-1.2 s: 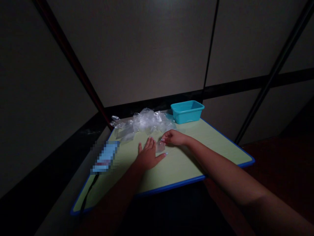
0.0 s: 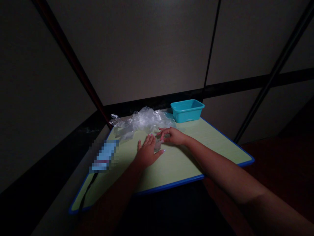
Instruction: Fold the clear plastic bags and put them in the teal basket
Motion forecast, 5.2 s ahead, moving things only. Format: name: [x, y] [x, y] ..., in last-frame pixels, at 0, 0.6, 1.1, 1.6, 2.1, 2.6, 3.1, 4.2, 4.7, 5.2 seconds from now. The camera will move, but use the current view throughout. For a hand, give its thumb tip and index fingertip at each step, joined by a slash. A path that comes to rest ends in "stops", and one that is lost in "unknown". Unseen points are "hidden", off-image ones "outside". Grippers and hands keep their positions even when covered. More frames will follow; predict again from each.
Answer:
small clear plastic bag: [158, 144] [160, 147] [161, 147] [160, 148] [158, 145] [157, 143] [156, 143] [160, 148] [161, 148] [164, 149]
left hand: [163, 150]/[156, 137] [161, 151]/[157, 139] [162, 152]/[160, 140] [164, 151]/[161, 141] [158, 145]/[156, 147] [156, 141]/[154, 144] [152, 134]/[152, 143] [155, 147]/[155, 137] [156, 150]/[156, 140] [168, 160]/[164, 143]
right hand: [161, 144]/[161, 141] [166, 149]/[162, 147] [167, 150]/[163, 148] [164, 147]/[163, 147] [162, 146]/[160, 146] [161, 148]/[160, 144] [161, 146]/[162, 145] [172, 148]/[165, 150] stops

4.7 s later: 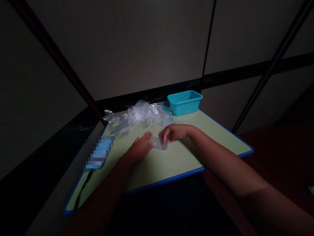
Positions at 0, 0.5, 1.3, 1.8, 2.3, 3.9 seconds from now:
left hand: [153, 145]/[153, 135] [166, 155]/[161, 138] [165, 154]/[163, 138] [166, 155]/[163, 140] [165, 153]/[162, 146] [157, 137]/[153, 142]
right hand: [170, 143]/[164, 146] [169, 145]/[164, 146] [169, 146]/[166, 145] [163, 141]/[160, 140] [161, 140]/[158, 140] [164, 143]/[164, 139]

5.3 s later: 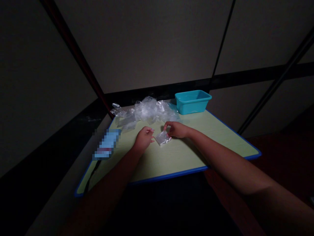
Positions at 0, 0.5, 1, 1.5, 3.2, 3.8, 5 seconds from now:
left hand: [153, 131]/[153, 131] [161, 137]/[166, 130] [162, 140]/[165, 133] [162, 140]/[165, 133] [161, 141]/[161, 127] [162, 142]/[164, 133] [164, 144]/[163, 133]
right hand: [168, 136]/[164, 130] [168, 136]/[164, 130] [168, 135]/[165, 130] [170, 136]/[165, 132] [169, 137]/[166, 139] [169, 137]/[162, 133] [167, 141]/[160, 127]

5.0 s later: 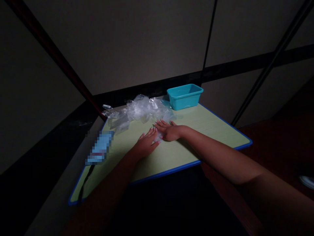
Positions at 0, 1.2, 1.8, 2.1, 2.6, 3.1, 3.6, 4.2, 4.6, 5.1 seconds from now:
left hand: [158, 142]/[158, 131] [157, 140]/[156, 127] [158, 140]/[150, 131] stops
right hand: [162, 138]/[154, 125] [161, 131]/[156, 120] [159, 140]/[151, 135] [160, 138]/[154, 130] [159, 136]/[152, 128] [160, 137]/[153, 129] [161, 133]/[154, 126] [160, 132]/[156, 123] [160, 131]/[158, 120] [164, 136]/[158, 123]

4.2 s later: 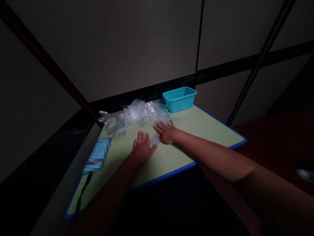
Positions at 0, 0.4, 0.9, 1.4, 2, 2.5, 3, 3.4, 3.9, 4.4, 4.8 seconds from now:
right hand: [157, 136]/[153, 126] [157, 135]/[155, 123] [161, 139]/[156, 127] [156, 139]/[154, 126] [160, 136]/[155, 126] [158, 138]/[155, 127] [159, 143]/[149, 136] [157, 139]/[150, 131] [154, 137]/[150, 130] [151, 138]/[146, 133] [154, 136]/[150, 130]

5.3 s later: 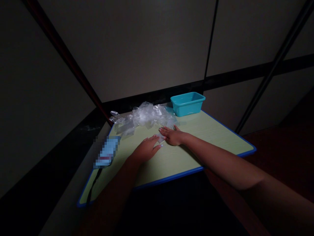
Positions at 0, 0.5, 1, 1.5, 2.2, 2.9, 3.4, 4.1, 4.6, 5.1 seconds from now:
right hand: [164, 138]/[158, 131] [163, 138]/[157, 130] [159, 149]/[155, 137] [163, 147]/[160, 134] [162, 137]/[158, 127] unknown

